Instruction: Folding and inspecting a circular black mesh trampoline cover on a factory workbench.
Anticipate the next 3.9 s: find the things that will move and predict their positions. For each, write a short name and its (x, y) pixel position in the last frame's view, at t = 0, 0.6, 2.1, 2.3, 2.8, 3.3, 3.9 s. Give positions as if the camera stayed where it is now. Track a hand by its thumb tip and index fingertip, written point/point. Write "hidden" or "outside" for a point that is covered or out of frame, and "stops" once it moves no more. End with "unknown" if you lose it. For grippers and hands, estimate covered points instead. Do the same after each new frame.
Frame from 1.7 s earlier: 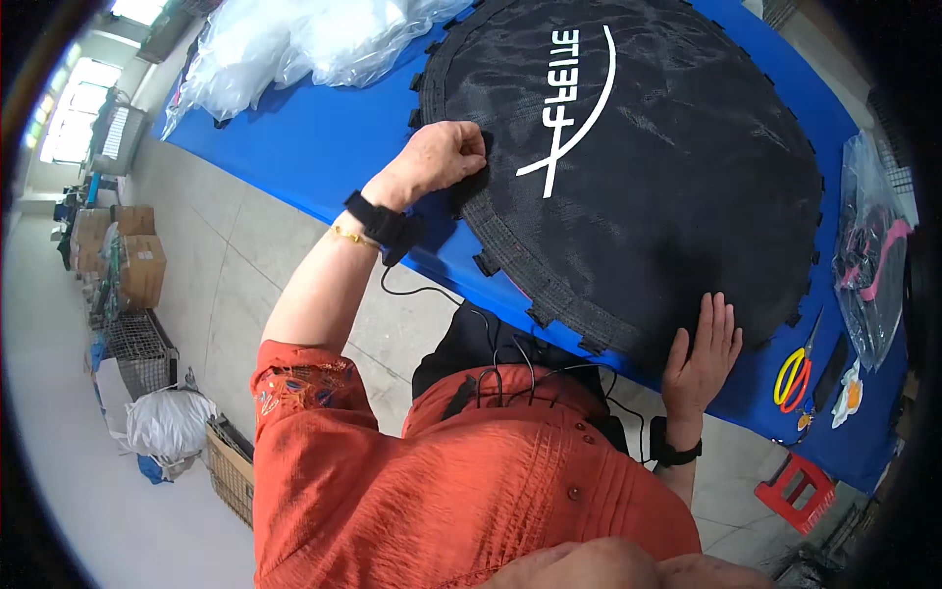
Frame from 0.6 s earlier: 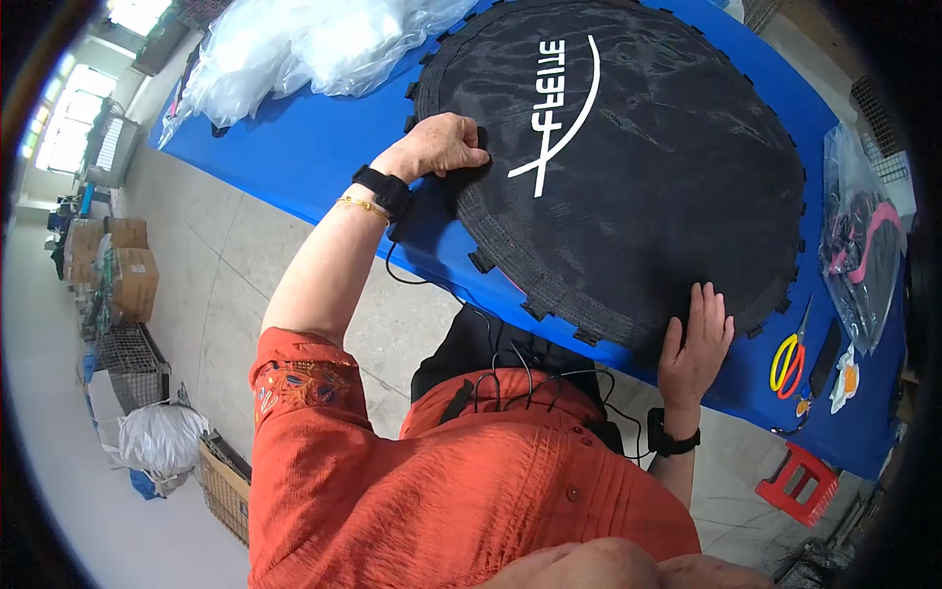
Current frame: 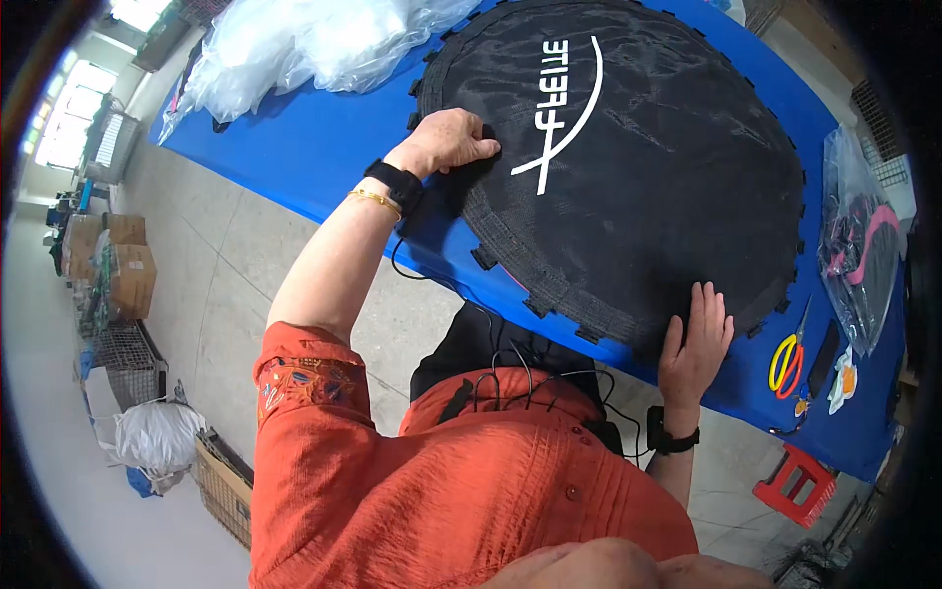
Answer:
left hand: (495, 150)/(472, 149) (484, 159)/(470, 155) (498, 151)/(472, 149) (522, 155)/(477, 148) (529, 161)/(481, 150) (541, 167)/(489, 152) (527, 166)/(483, 156)

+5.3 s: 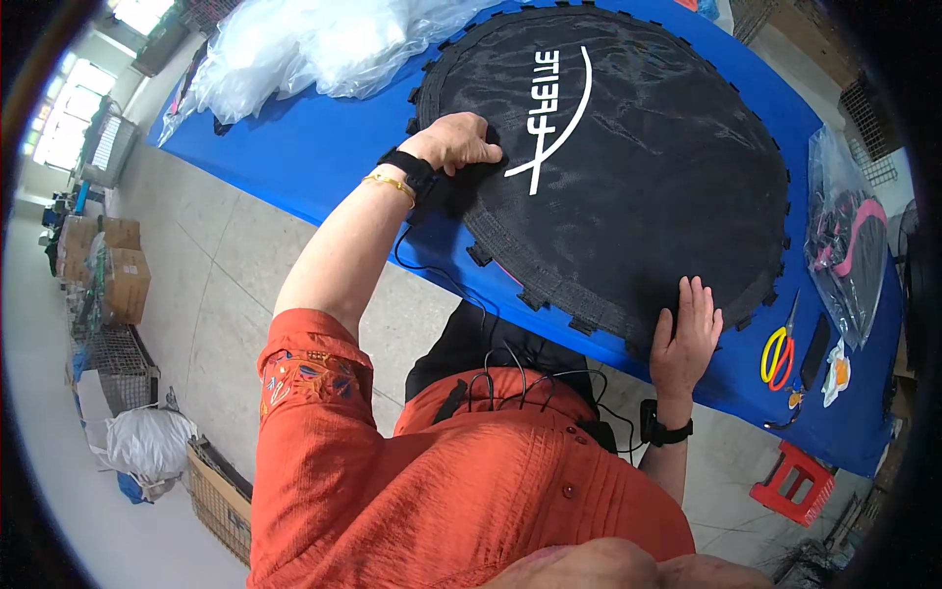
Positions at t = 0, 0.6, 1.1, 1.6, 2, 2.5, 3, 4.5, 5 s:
left hand: (507, 157)/(477, 153) (497, 154)/(474, 152) (502, 155)/(478, 151) (510, 155)/(478, 150) (486, 151)/(474, 148) (513, 158)/(478, 148) (489, 158)/(474, 149) (506, 159)/(475, 151) (515, 159)/(478, 145)

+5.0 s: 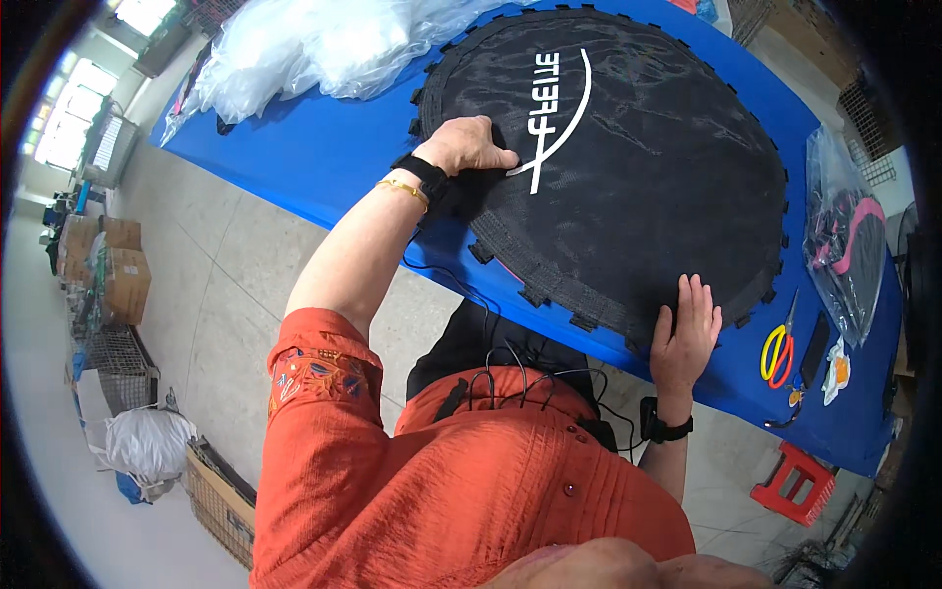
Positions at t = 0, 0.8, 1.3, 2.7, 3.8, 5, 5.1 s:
left hand: (514, 159)/(478, 146) (490, 156)/(478, 150) (489, 155)/(478, 149) (476, 154)/(469, 151) (504, 156)/(462, 161) (452, 310)/(457, 313) (456, 309)/(459, 309)

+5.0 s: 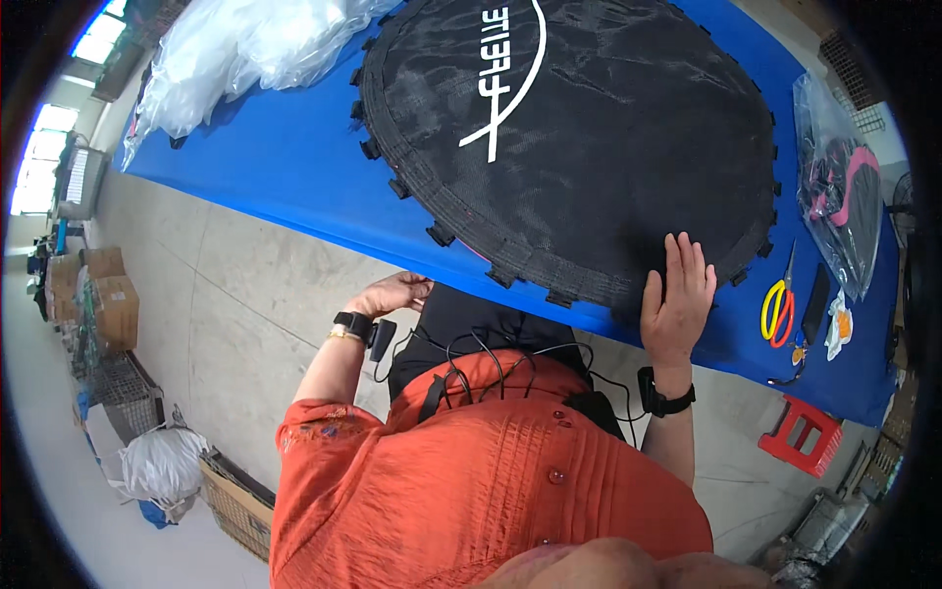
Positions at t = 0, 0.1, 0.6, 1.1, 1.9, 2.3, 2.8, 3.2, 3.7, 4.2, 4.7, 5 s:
round black mesh trampoline mat with pink trim: (577, 118) (577, 118) (577, 118) (577, 118) (577, 118) (577, 118) (587, 160) (597, 145) (596, 126) (597, 121) (602, 119) (606, 121)
left hand: (429, 288)/(435, 290) (434, 286)/(437, 286) (433, 286)/(434, 282) (416, 281)/(413, 283) (391, 271)/(390, 280) (523, 282)/(532, 244) (524, 290)/(535, 250) (508, 267)/(515, 223) (496, 243)/(491, 204) (498, 244)/(494, 206) (497, 238)/(496, 199) (496, 246)/(497, 206)
right hand: (655, 272)/(670, 237) (657, 273)/(671, 239) (657, 275)/(672, 239) (648, 275)/(669, 239) (651, 279)/(670, 247) (691, 295)/(710, 268) (699, 301)/(713, 270) (678, 293)/(694, 264) (629, 306)/(640, 267) (626, 304)/(640, 266) (616, 317)/(639, 264) (621, 320)/(633, 277)

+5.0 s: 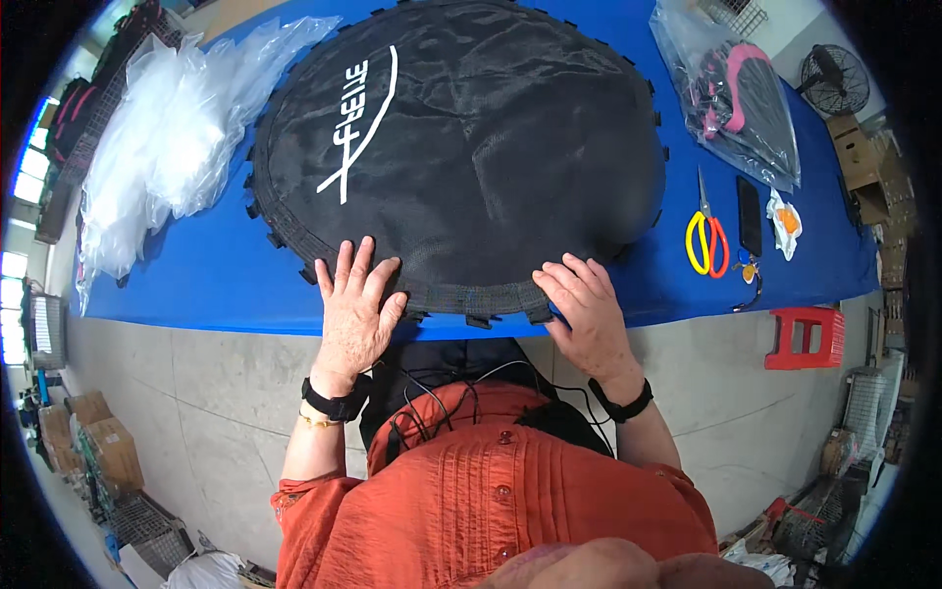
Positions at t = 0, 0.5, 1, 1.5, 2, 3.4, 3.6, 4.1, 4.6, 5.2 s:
round black mesh trampoline mat with pink trim: (465, 143) (464, 171) (475, 221) (502, 164) (494, 81) (461, 171) stops
left hand: (404, 296)/(393, 260) (373, 347)/(353, 278) (314, 312)/(308, 275) (296, 234)/(289, 236) (265, 153)/(269, 164) (252, 237)/(239, 249) (251, 238)/(237, 251) (245, 238)/(234, 245) (250, 247)/(246, 229) (250, 245)/(249, 232)
right hand: (545, 318)/(538, 274) (579, 344)/(566, 317) (678, 378)/(672, 361) (757, 213)/(783, 176) (719, 188)/(725, 170) (669, 218)/(687, 222) (697, 208)/(699, 206) (685, 217)/(694, 211) (665, 216)/(687, 195) (664, 222)/(670, 194)

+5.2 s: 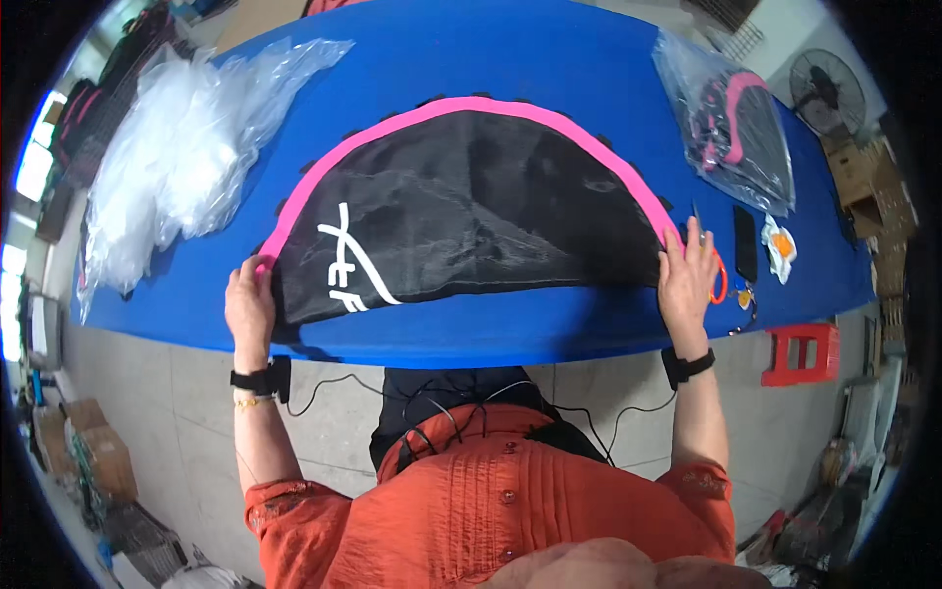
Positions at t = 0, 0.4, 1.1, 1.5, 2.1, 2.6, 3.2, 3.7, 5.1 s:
left hand: (264, 270)/(263, 257) (269, 268)/(267, 256) (272, 268)/(269, 256) (266, 266)/(266, 253) (281, 269)/(270, 244) (581, 318)/(580, 260) (450, 294)/(415, 242) (340, 282)/(294, 255) (328, 279)/(286, 254)
right hand: (665, 256)/(671, 228) (668, 253)/(675, 226) (670, 252)/(678, 225) (664, 253)/(672, 227) (659, 250)/(667, 224) (663, 248)/(670, 223) (668, 251)/(674, 226) (669, 251)/(676, 226) (557, 278)/(583, 230)

